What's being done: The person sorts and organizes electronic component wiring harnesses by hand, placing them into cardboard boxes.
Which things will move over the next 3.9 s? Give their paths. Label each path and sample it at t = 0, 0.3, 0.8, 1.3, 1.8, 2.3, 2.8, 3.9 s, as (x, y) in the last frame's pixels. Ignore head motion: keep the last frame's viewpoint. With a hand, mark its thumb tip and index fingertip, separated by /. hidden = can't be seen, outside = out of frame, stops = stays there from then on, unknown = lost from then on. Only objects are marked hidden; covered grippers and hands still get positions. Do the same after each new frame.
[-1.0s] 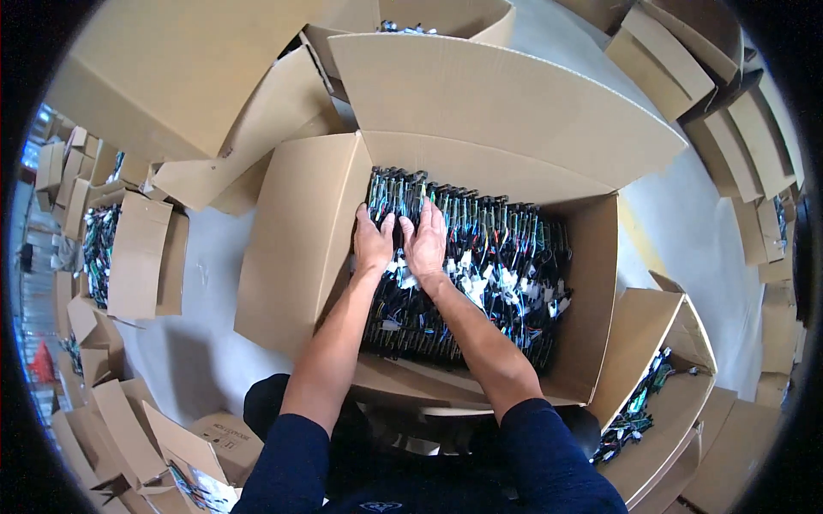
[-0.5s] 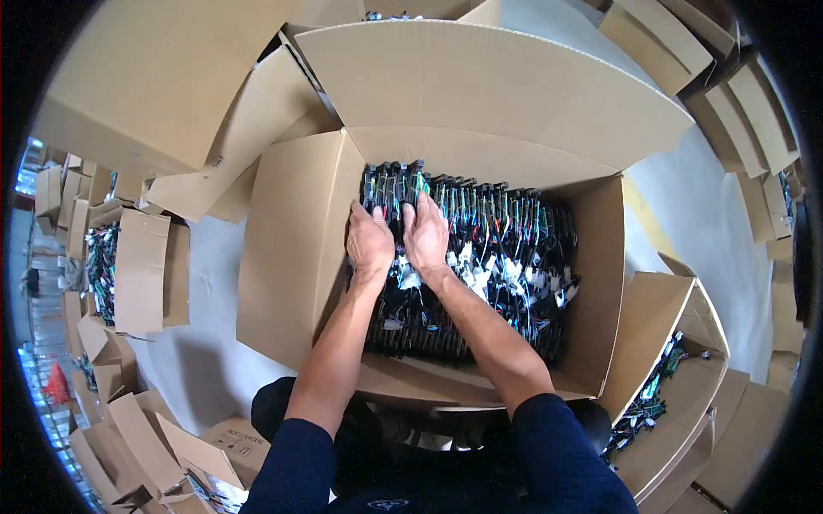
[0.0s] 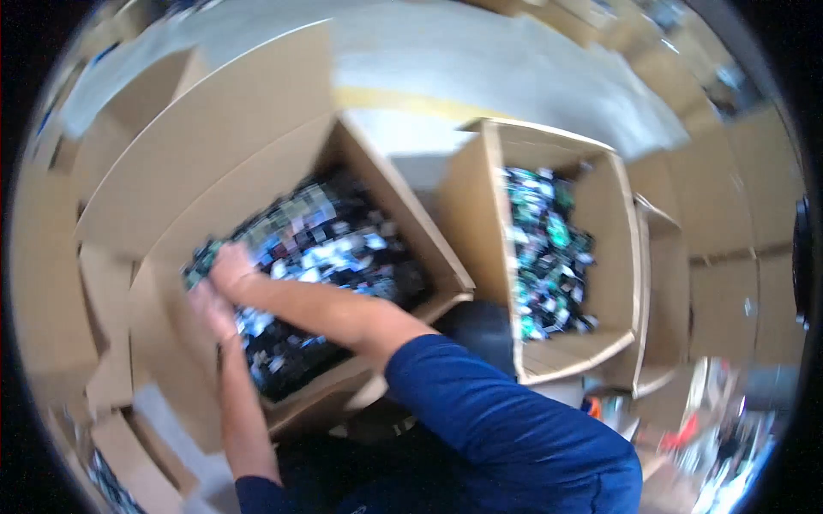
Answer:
bunch of black wire harnesses with white connectors: hidden hidden hidden (477, 237) (523, 180) (513, 174) (544, 189) (670, 216)
left hand: (221, 283)/(213, 282) (205, 317)/(195, 310) (305, 360)/(300, 359) (304, 363)/(299, 363) (308, 365)/(304, 361) (304, 374)/(304, 368) (313, 364)/(310, 363) (285, 335)/(271, 335)
right hand: (223, 279)/(224, 276) (293, 300)/(281, 269) (527, 268)/(523, 244) (480, 242)/(485, 239) (516, 181)/(524, 187) (509, 182)/(515, 167) (533, 193)/(535, 198) (659, 224)/(661, 214)

